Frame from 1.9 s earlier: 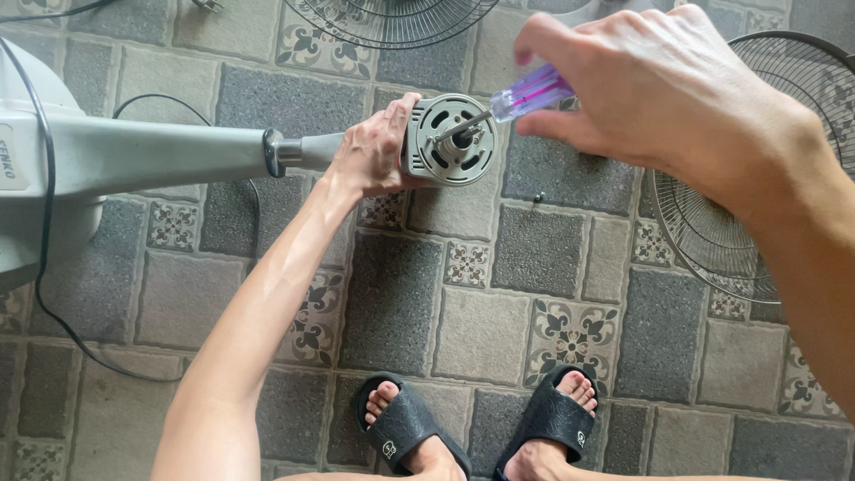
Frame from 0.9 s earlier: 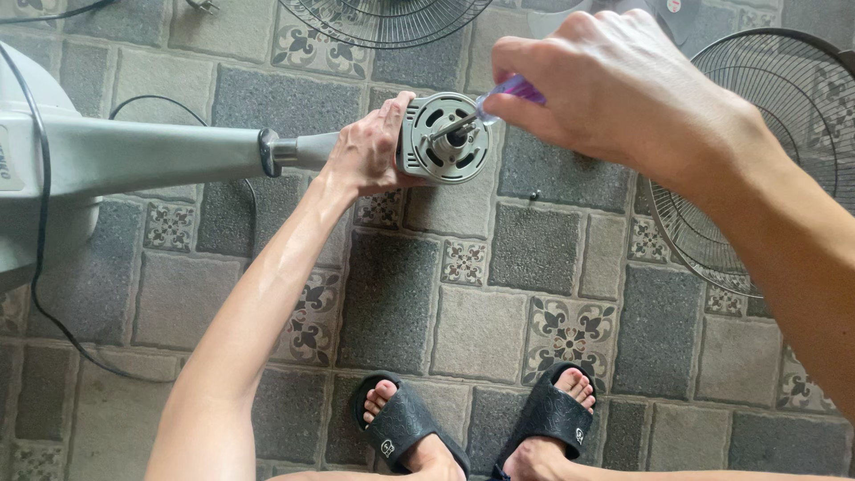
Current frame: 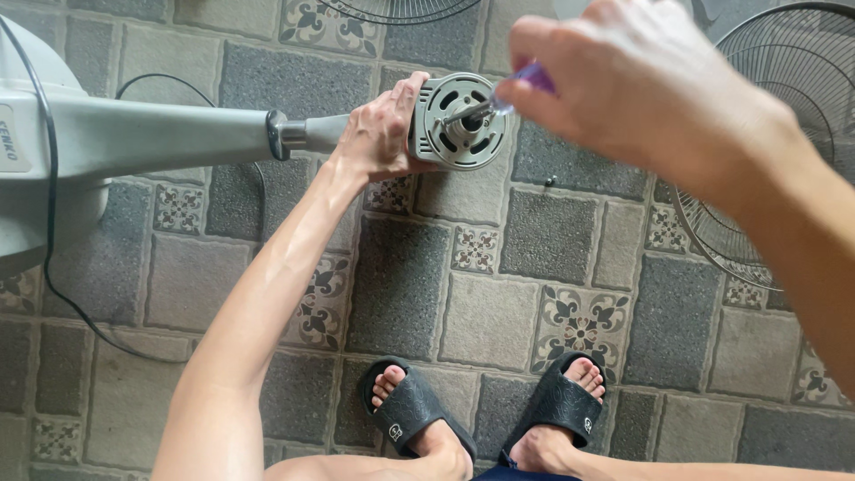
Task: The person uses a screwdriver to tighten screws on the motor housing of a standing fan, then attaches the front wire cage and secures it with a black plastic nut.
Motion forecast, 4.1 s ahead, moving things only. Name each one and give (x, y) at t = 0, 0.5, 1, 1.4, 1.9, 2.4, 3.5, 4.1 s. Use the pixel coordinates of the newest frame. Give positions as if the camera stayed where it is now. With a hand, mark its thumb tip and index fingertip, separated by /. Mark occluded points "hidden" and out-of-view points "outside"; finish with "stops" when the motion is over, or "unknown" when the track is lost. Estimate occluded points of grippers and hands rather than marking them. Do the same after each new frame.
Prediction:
purple-handled screwdriver: (505, 96) (513, 87) (740, 52) (783, 210) (754, 194) (752, 196) (770, 213) (754, 211)
left hand: (434, 149)/(418, 67) (420, 150)/(417, 71) (386, 132)/(421, 68) (460, 187)/(447, 113) (541, 191)/(536, 174) (544, 187)/(541, 189) (546, 200)/(552, 190) (545, 198)/(548, 188)
right hand: (510, 94)/(547, 80) (497, 81)/(517, 61) (748, 86)/(750, 60) (806, 207)/(816, 192) (776, 200)/(774, 180) (777, 206)/(772, 184) outside/(850, 201) (836, 229)/(819, 206)

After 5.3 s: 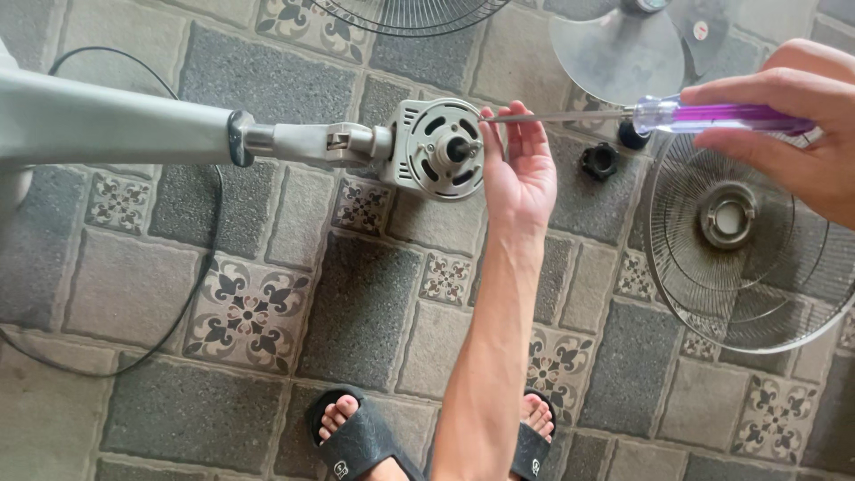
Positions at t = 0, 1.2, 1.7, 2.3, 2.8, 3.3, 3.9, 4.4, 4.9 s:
purple-handled screwdriver: (655, 116) (534, 95) (549, 111) (550, 89) (540, 75) (541, 77) (544, 81) (550, 86) (543, 82)
small metal screw: (484, 120) (473, 122) (476, 134) (460, 135) (452, 134) stops
left hand: (478, 127)/(488, 109) (538, 337)/(513, 330) (370, 170)/(415, 82) (376, 174)/(417, 88) (378, 173)/(416, 88) (384, 172)/(416, 85) stops
right hand: (702, 145)/(693, 100) (564, 114)/(541, 83) (593, 131)/(577, 80) (571, 105)/(607, 34) (565, 98)/(611, 26) (569, 67)/(630, 54) (567, 78)/(627, 54) (600, 99)/(624, 33) (569, 101)/(618, 17)

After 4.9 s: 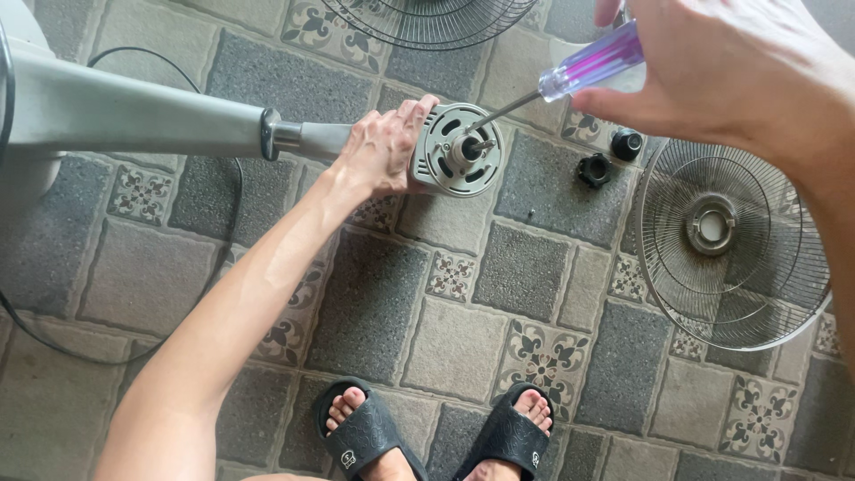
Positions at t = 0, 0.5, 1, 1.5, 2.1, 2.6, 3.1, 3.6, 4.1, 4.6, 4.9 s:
purple-handled screwdriver: (556, 84) (552, 87) (551, 85) (549, 92) (549, 92) (559, 94) (562, 94) (579, 103) (570, 101) (559, 95) (557, 98)
small metal screw: (468, 130) (468, 130) (467, 131) (470, 130) (469, 131) (467, 131) (480, 129) (507, 131) (494, 131) (469, 131) (469, 133)
right hand: (580, 101)/(622, 31) (583, 64)/(640, 70) (565, 81)/(601, 44) (579, 95)/(606, 45) (592, 93)/(609, 44) (600, 102)/(629, 44) (594, 64)/(638, 72) (584, 64)/(651, 70) (576, 114)/(621, 86) (583, 104)/(619, 47) (584, 95)/(633, 70)

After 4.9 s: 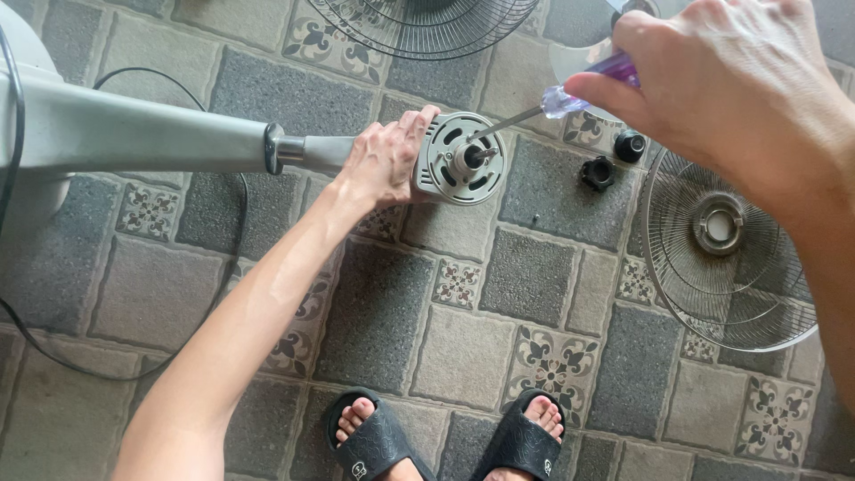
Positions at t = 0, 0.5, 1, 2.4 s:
left hand: (393, 176)/(430, 100) (401, 184)/(423, 103) (405, 202)/(432, 97) (407, 177)/(439, 103)
right hand: (583, 98)/(633, 71) (572, 122)/(612, 83) (551, 115)/(596, 68) (568, 123)/(595, 76)

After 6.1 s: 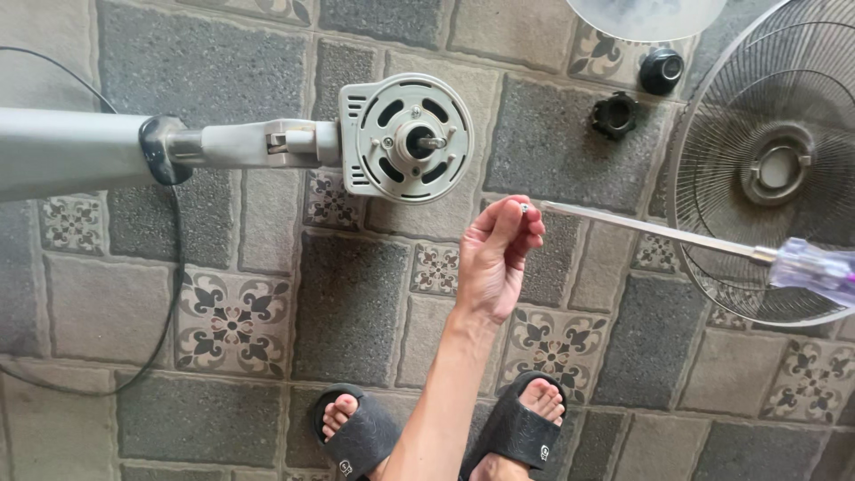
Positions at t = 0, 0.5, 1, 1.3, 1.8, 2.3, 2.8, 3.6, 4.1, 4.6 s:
purple-handled screwdriver: hidden (768, 260) (795, 247) (800, 245) (784, 261) (629, 258) (575, 210) (469, 192) (488, 199) (474, 192)
small metal screw: (525, 207) (535, 264) (545, 315) (537, 317) (522, 328) (440, 201) (434, 175) (326, 424) (308, 362) (288, 348)
left hand: (511, 211)/(521, 203) (513, 230)/(526, 215) (529, 253)/(537, 231) (521, 250)/(530, 228) (507, 247)/(516, 226) (449, 159)/(467, 139) (452, 145)/(467, 130) (374, 184)/(348, 38) (336, 109)/(353, 43) (334, 105)/(355, 38)

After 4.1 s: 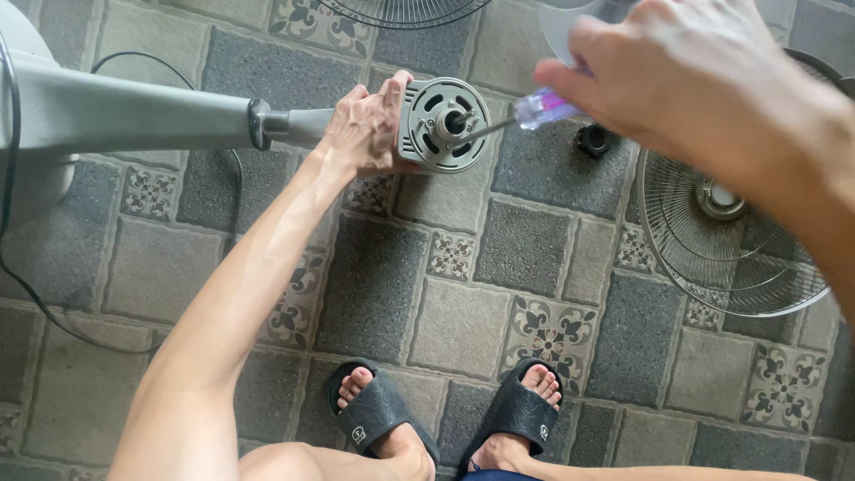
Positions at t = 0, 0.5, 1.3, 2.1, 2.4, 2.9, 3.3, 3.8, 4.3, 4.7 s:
purple-handled screwdriver: (529, 112) (521, 106) (514, 114) (506, 117) (508, 109) (514, 110) (513, 120) (510, 122) (514, 113) (510, 111)
right hand: (553, 88)/(595, 74) (559, 112)/(582, 54) (521, 100)/(584, 88) (544, 127)/(557, 66) (528, 92)/(585, 77) (533, 75)/(602, 85) (541, 131)/(560, 84) (532, 141)/(571, 85) (537, 136)/(567, 70) (521, 93)/(576, 71)

